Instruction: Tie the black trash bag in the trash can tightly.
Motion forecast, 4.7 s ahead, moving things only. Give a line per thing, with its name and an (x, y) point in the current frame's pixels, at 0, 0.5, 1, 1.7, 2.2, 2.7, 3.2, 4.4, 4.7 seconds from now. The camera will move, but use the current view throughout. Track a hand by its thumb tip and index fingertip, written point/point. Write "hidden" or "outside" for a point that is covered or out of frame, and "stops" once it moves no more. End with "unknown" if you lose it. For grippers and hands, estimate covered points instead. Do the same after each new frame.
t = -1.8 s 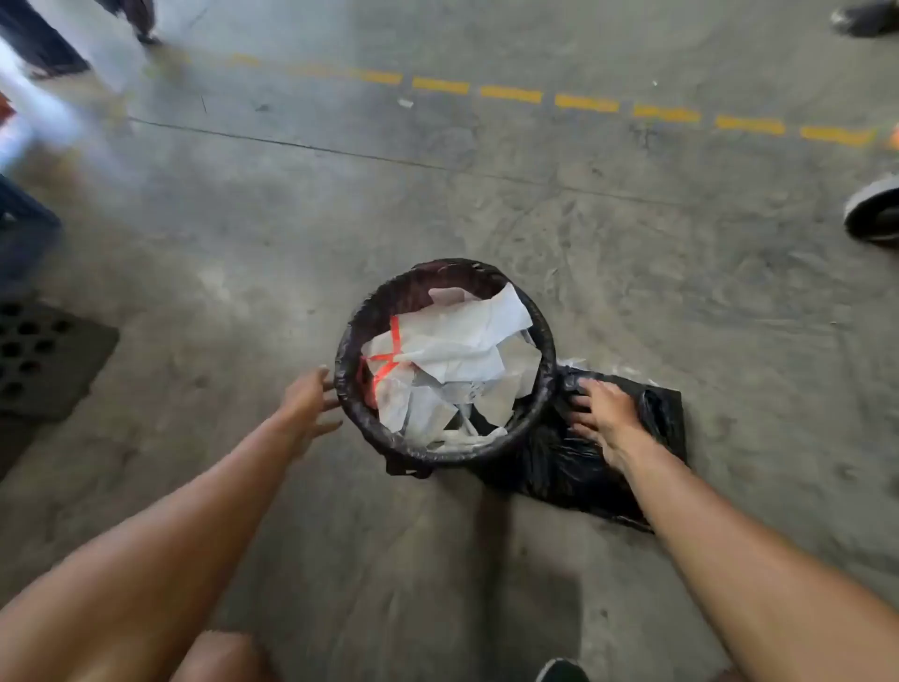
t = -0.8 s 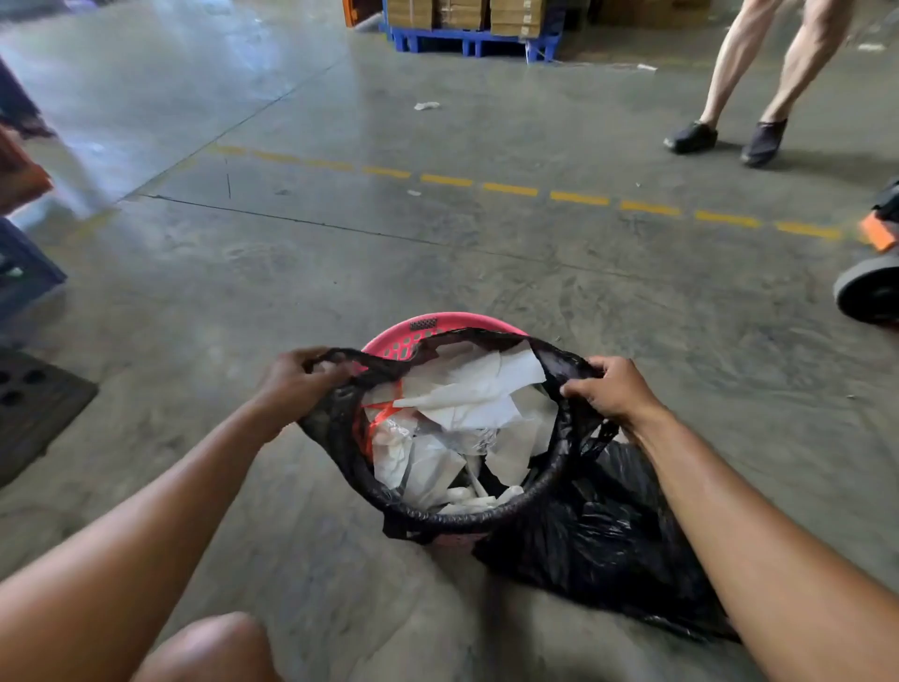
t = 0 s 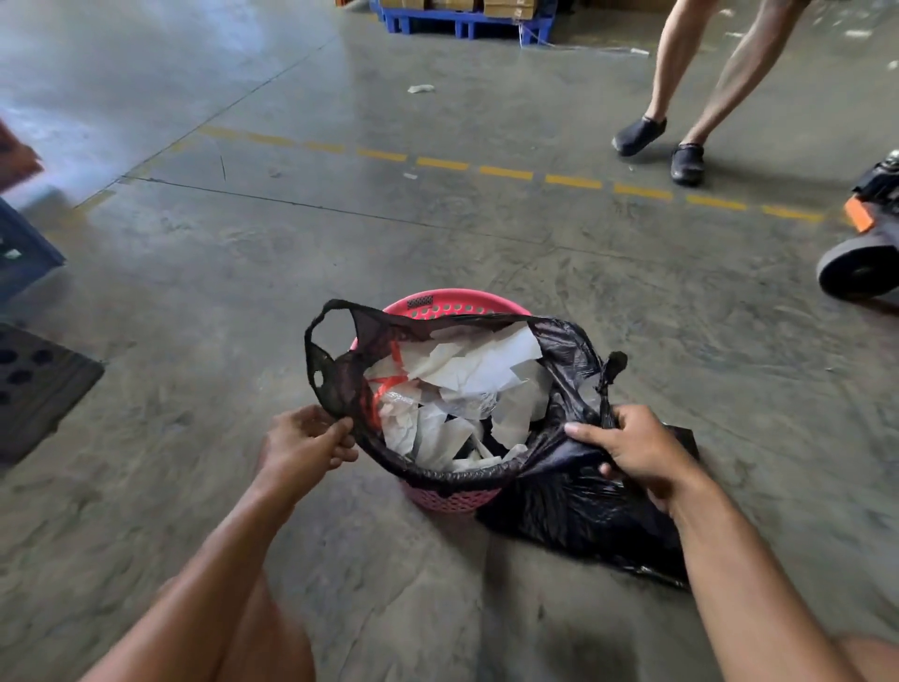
left hand: (352, 418)/(349, 429) (376, 323)/(323, 308) (379, 287)/(382, 276) (459, 307)/(479, 322) (446, 308)/(477, 326) (461, 303)/(475, 332) (439, 314)/(453, 339) (461, 366)/(475, 368) (416, 365)/(427, 380)
right hand: (565, 427)/(569, 434) (573, 306)/(596, 319) (561, 256)/(542, 281) (501, 315)/(477, 299) (489, 311)/(479, 301) (471, 316)/(473, 310) (458, 351)/(470, 358) (457, 316)/(453, 316) (486, 341)/(483, 327)

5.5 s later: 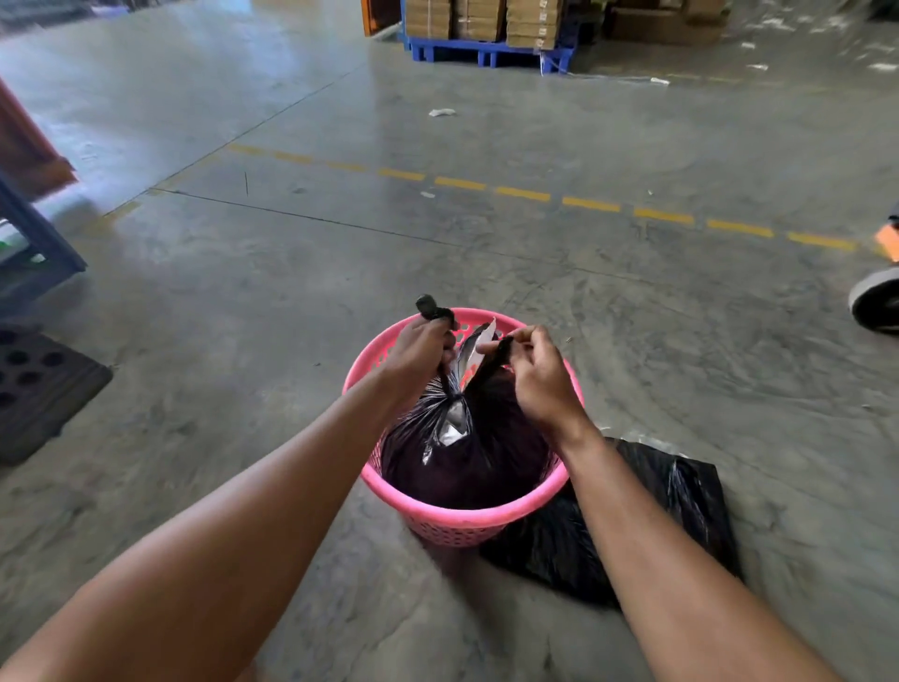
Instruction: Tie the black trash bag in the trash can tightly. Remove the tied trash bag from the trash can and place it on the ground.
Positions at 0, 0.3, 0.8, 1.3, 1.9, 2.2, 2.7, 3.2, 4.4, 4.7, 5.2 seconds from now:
black trash bag filled with paper: (464, 439) (462, 440) (466, 443) (459, 439) (449, 441) (448, 442) (444, 446) (455, 443) (474, 349) (293, 170) outside
pink perforated trash can: (462, 433) (462, 433) (462, 433) (462, 433) (462, 433) (462, 433) (462, 433) (462, 433) (455, 475) (462, 434) (462, 434)
left hand: (447, 324)/(455, 330) (471, 350)/(478, 343) (493, 363)/(492, 381) (463, 355)/(489, 367) (454, 348)/(476, 357) (454, 350)/(465, 354) (485, 317)/(486, 349) (427, 370)/(443, 373) (440, 248)/(444, 245) (313, 33)/(312, 30) outside
right hand: (511, 342)/(504, 343) (485, 348)/(479, 351) (508, 366)/(487, 341) (489, 405)/(476, 399) (504, 413)/(492, 410) (491, 424)/(486, 422) (448, 383)/(478, 366) (489, 401)/(495, 406) (576, 382)/(588, 367) (470, 244)/(501, 207) (12, 272)/(111, 162)

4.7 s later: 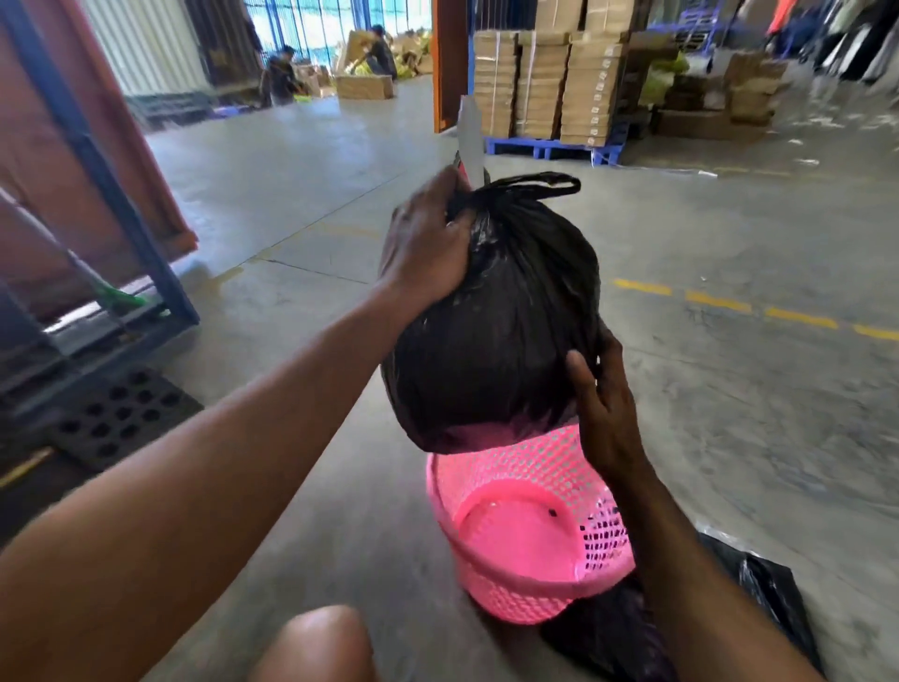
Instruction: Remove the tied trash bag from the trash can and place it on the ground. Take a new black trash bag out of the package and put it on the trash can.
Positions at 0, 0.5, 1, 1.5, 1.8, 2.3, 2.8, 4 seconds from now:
black trash bag filled with paper: (492, 321) (250, 312) (169, 475) (49, 525) (51, 515) (153, 496) stops
pink perforated trash can: (531, 518) (531, 518) (531, 518) (531, 518) (531, 518) (531, 518) (531, 518) (497, 473)
left hand: (471, 206)/(472, 205) (161, 204)/(152, 209) (83, 400)/(83, 394) outside outside (62, 452)/(60, 431) (430, 426)/(441, 423) (627, 576)/(620, 558)
right hand: (572, 350)/(588, 316) (240, 350)/(295, 268) (154, 488)/(192, 421) (55, 512)/(81, 449) (60, 532)/(70, 465) (142, 443)/(149, 439) (439, 372)/(447, 363) outside

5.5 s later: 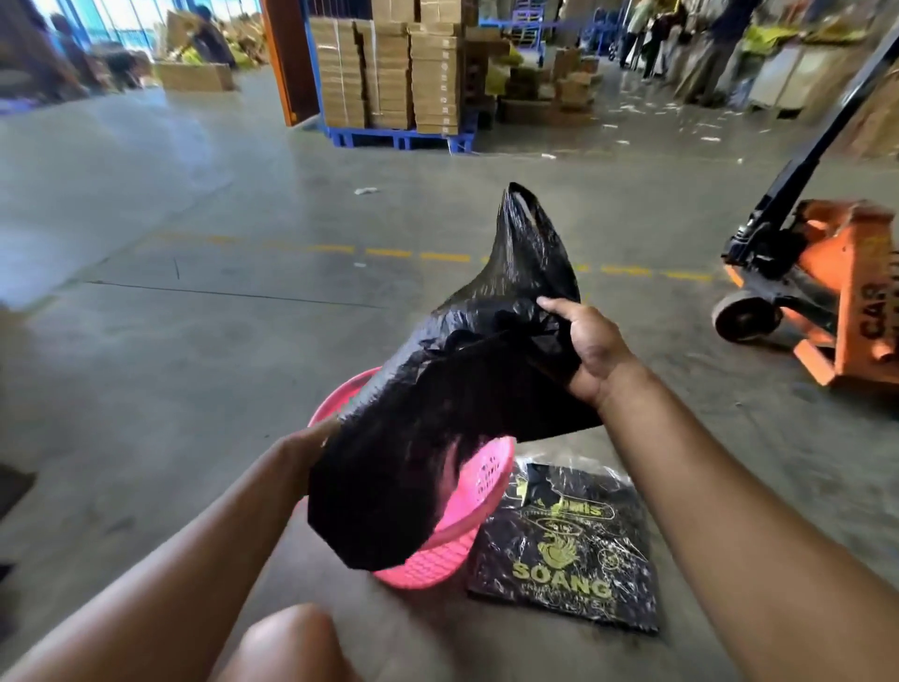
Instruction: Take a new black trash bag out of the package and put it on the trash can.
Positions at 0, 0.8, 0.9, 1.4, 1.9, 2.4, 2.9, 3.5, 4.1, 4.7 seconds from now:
new empty black trash bag: (442, 387) (423, 463) (424, 461) (408, 433) (397, 476) (387, 477) (384, 493) (388, 485) (401, 474) (403, 483)
left hand: (416, 423)/(405, 428) (415, 429)/(403, 427) (415, 428)/(406, 425) (347, 382)/(336, 390) (315, 450)/(312, 442) (248, 430)/(213, 407) (252, 477)/(268, 448) (249, 419)/(267, 439) (299, 450)/(284, 445) (276, 530)/(275, 442)
right hand: (532, 306)/(511, 310) (463, 464)/(465, 442) (460, 462)/(461, 444) (486, 397)/(498, 424) (468, 464)/(469, 458) (531, 409)/(498, 363) (520, 451)/(490, 442) (507, 456)/(533, 481) (490, 441)/(503, 448) (541, 529)/(539, 421)

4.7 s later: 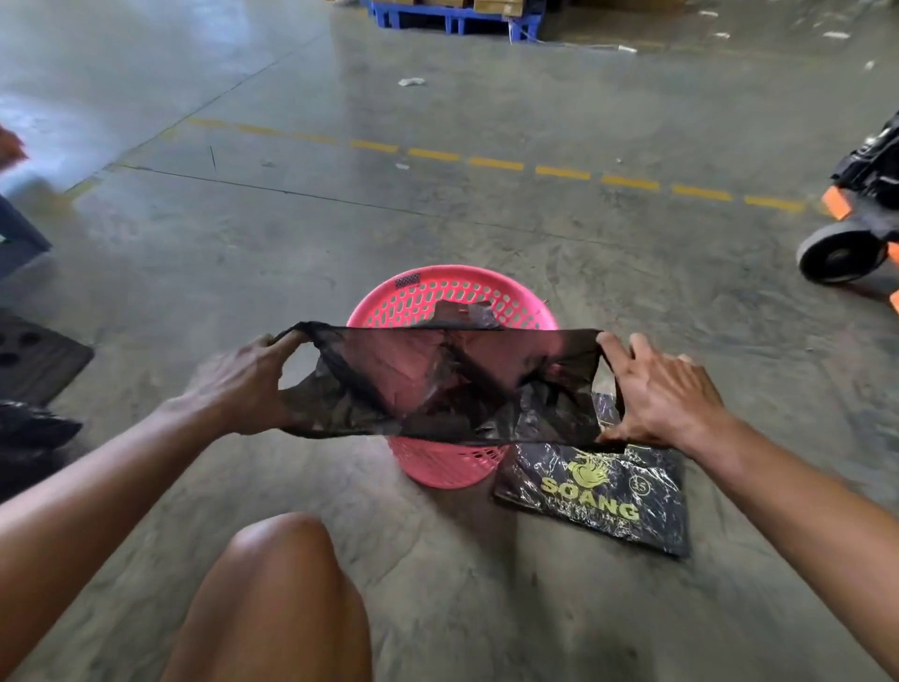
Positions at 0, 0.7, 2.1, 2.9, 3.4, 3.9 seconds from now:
pink perforated trash can: (451, 374) (451, 374) (452, 401) (441, 379) (450, 375) (459, 369)
new empty black trash bag: (449, 382) (450, 384) (452, 400) (440, 365) (448, 364) (457, 365)
left hand: (317, 415)/(316, 330) (329, 326)/(336, 325) (384, 276)/(372, 287) (347, 302)/(350, 309) (372, 338)/(366, 331) (363, 339)/(358, 310)
right hand: (591, 446)/(602, 335) (562, 332)/(565, 336) (521, 281)/(532, 293) (545, 309)/(542, 340) (530, 350)/(549, 333) (544, 365)/(546, 355)

